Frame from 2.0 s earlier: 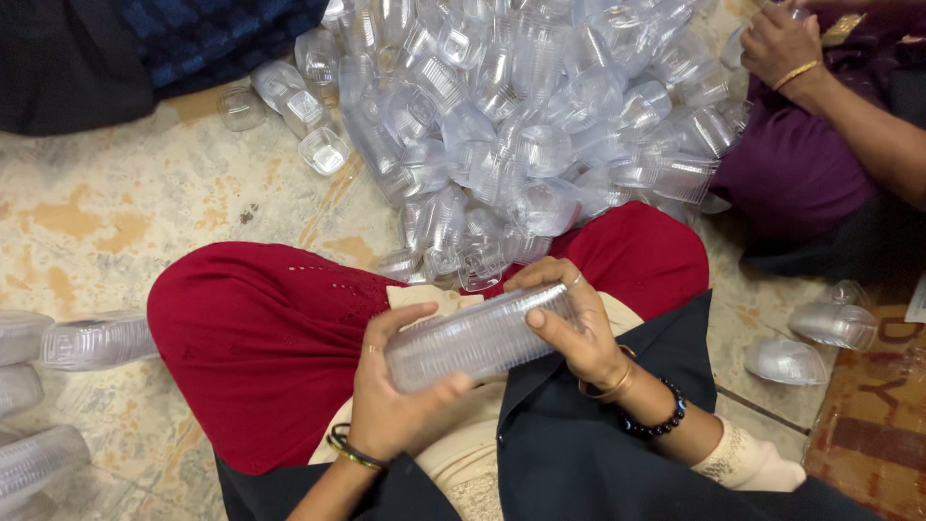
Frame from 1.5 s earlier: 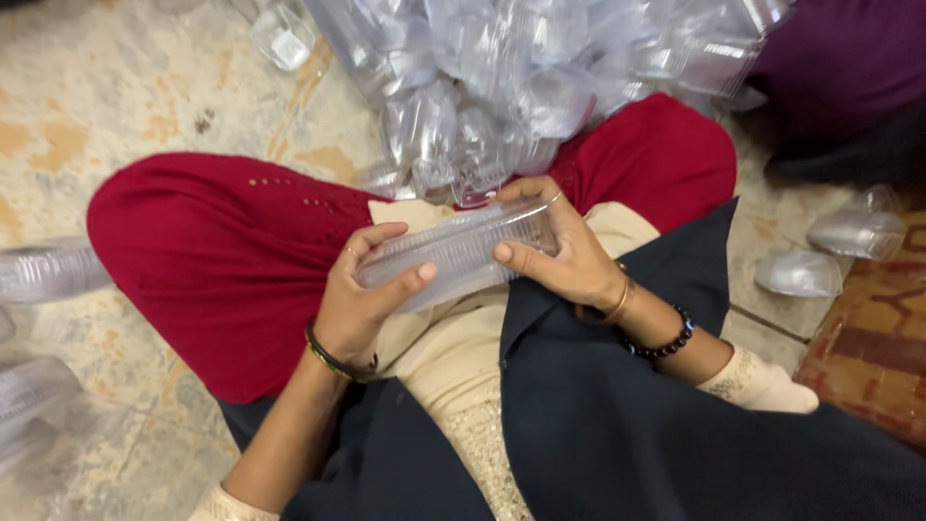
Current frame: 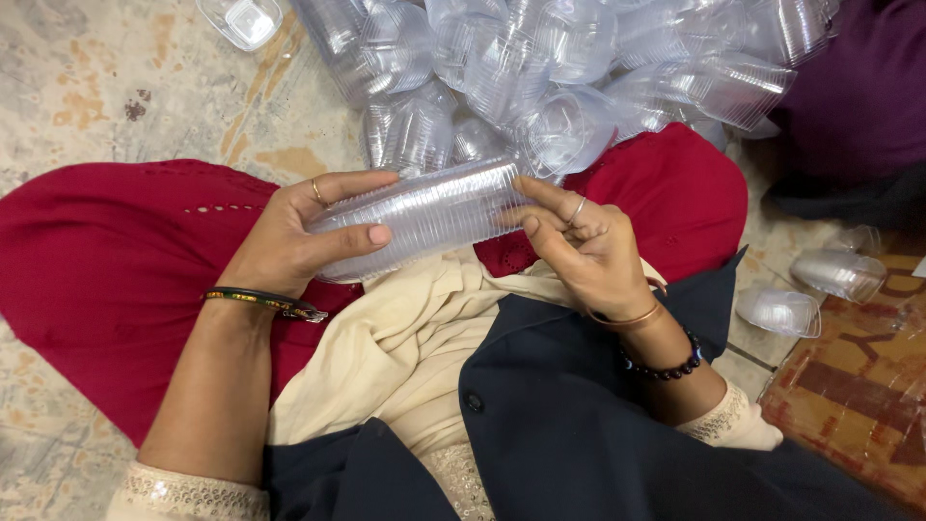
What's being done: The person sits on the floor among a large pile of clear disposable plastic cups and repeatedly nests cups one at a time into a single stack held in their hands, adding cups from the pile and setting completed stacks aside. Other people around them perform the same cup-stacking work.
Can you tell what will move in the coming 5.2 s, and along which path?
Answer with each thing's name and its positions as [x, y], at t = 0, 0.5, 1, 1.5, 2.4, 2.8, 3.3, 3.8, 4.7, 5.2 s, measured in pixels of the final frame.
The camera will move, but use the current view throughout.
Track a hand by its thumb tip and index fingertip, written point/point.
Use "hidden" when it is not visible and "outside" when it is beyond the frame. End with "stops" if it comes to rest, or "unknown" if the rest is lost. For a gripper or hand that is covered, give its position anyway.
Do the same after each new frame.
stack of clear plastic cups: [420, 217] [421, 216] [417, 214] [417, 213] [415, 212] [416, 211] [408, 189] [376, 79] [359, 75] [359, 77]
left hand: [384, 237]/[392, 181] [384, 236]/[395, 181] [383, 235]/[391, 181] [384, 234]/[390, 180] [380, 233]/[387, 182] [379, 232]/[385, 181] [368, 209]/[376, 152] [330, 85]/[343, 40] [313, 87]/[328, 45] [318, 89]/[329, 44]
right hand: [530, 223]/[520, 183] [525, 229]/[522, 180] [516, 231]/[522, 176] [510, 227]/[521, 171] [491, 231]/[518, 162] [483, 234]/[516, 162] [477, 211]/[513, 134] [450, 102]/[487, 24] [417, 98]/[464, 11] [418, 98]/[462, 9]

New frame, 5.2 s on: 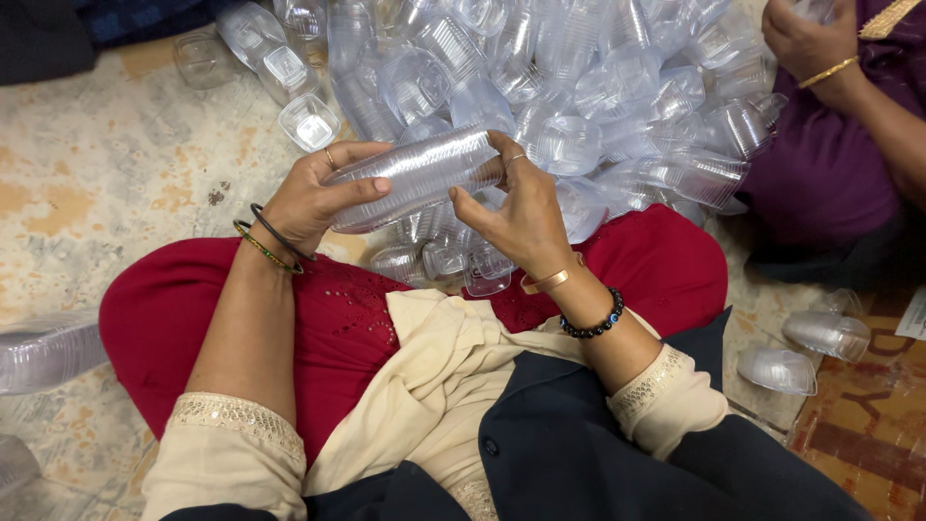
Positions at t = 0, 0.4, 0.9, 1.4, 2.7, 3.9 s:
right hand: [456, 193]/[489, 132] [450, 204]/[491, 132] [446, 206]/[494, 131] [440, 209]/[498, 130] [428, 213]/[470, 136] [418, 222]/[465, 133]

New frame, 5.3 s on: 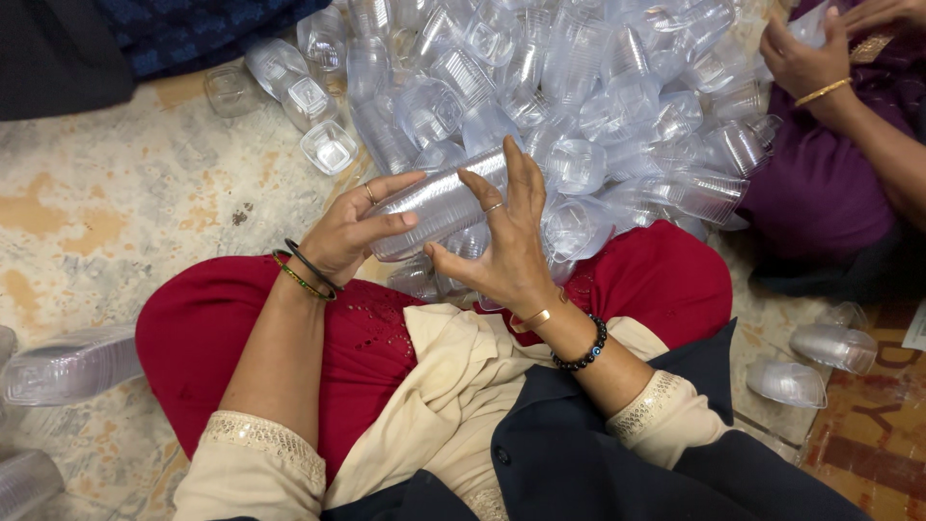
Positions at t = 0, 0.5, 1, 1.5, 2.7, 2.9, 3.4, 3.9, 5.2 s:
stack of clear plastic cups: [440, 203] [439, 204] [427, 293] [398, 339] [412, 360] [419, 369] hidden hidden hidden
stack of clear plastic cups: hidden hidden hidden hidden [527, 261] [535, 265] [503, 261] [534, 248] [503, 273]
left hand: [410, 218]/[425, 180] [417, 240]/[423, 183] [409, 339]/[401, 268] [467, 298]/[441, 294] [475, 343]/[468, 274] [453, 386]/[466, 316] [136, 464]/[122, 439] [181, 440]/[147, 416] [522, 303]/[470, 243]
right hand: [433, 251]/[460, 171] [437, 255]/[462, 175] [496, 273]/[483, 264] [478, 296]/[463, 286] [555, 266]/[545, 253] [562, 262]/[550, 250] [532, 257]/[523, 249] [560, 252]/[548, 241] [551, 271]/[537, 263]

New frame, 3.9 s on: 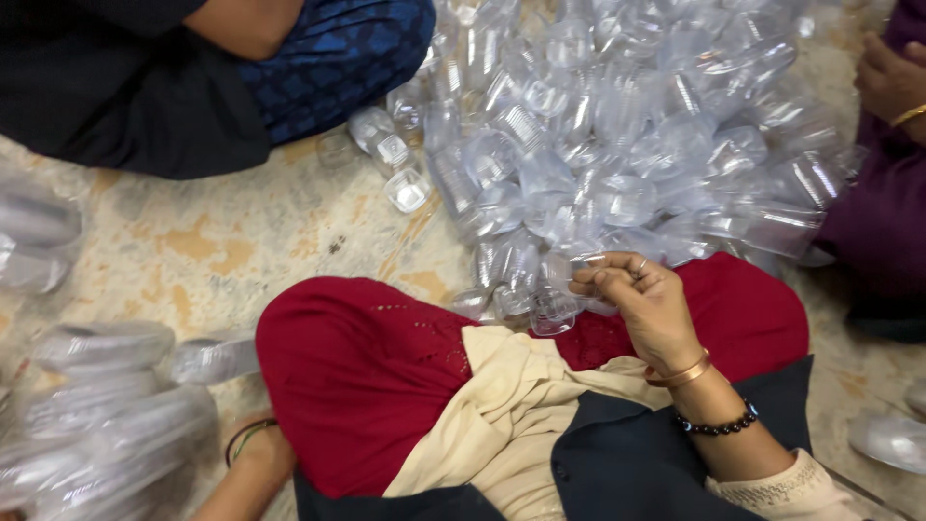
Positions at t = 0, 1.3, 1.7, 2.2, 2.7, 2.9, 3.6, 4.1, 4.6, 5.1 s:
stack of clear plastic cups: [579, 272] [548, 292] [533, 307] [485, 258] [491, 246] [537, 272] [477, 260] [534, 307] [526, 321] [516, 334]
left hand: [279, 425]/[257, 402] [563, 319]/[518, 265] [551, 335]/[505, 266] [500, 246]/[492, 211] [508, 242]/[496, 201] [538, 288]/[531, 232] [475, 251]/[467, 230] [531, 321]/[524, 282] [526, 367]/[503, 288] [498, 383]/[467, 312]
right hand: [603, 276]/[593, 266] [594, 291]/[582, 285] [571, 324]/[561, 309] [543, 204]/[536, 171] [569, 158]/[566, 148] [577, 241]/[572, 246] [513, 177]/[514, 165] [574, 273]/[561, 267] [542, 349]/[545, 289] [548, 367]/[565, 286]

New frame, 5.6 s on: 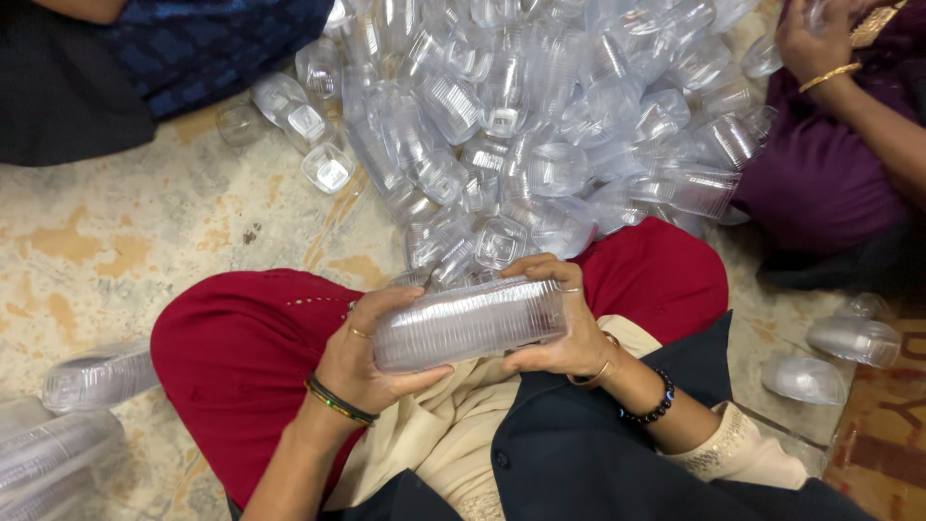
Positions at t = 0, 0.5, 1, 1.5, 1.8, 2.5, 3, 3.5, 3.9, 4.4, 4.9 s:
stack of clear plastic cups: [469, 323] [464, 302] [463, 290] [453, 264] [454, 266] stops
left hand: [446, 371]/[409, 293] [447, 354]/[399, 286] [424, 312]/[417, 269] [408, 262]/[416, 250] [410, 264]/[418, 250] [412, 266]/[419, 250] stops
right hand: [509, 366]/[533, 273] [568, 266]/[523, 236] [537, 247]/[523, 219] [542, 244]/[525, 223] [536, 250]/[525, 227] [532, 258]/[527, 228] [521, 261]/[527, 230] [515, 268]/[526, 230] [513, 268]/[528, 229] [507, 272]/[528, 231] [502, 275]/[527, 232]

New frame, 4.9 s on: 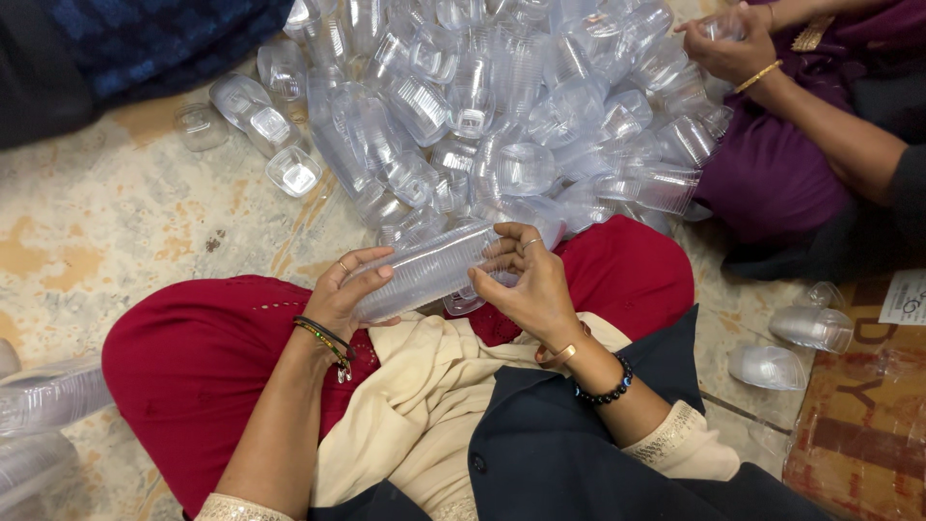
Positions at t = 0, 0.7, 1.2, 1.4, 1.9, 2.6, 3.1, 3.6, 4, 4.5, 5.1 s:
right hand: [474, 274]/[498, 230] [468, 278]/[501, 229] [464, 280]/[490, 226] [459, 281]/[486, 225] [459, 286]/[482, 230] [450, 293]/[478, 228] [448, 295]/[478, 223] [439, 298]/[476, 221] [432, 304]/[474, 221] [430, 308]/[476, 219] [424, 309]/[474, 217]

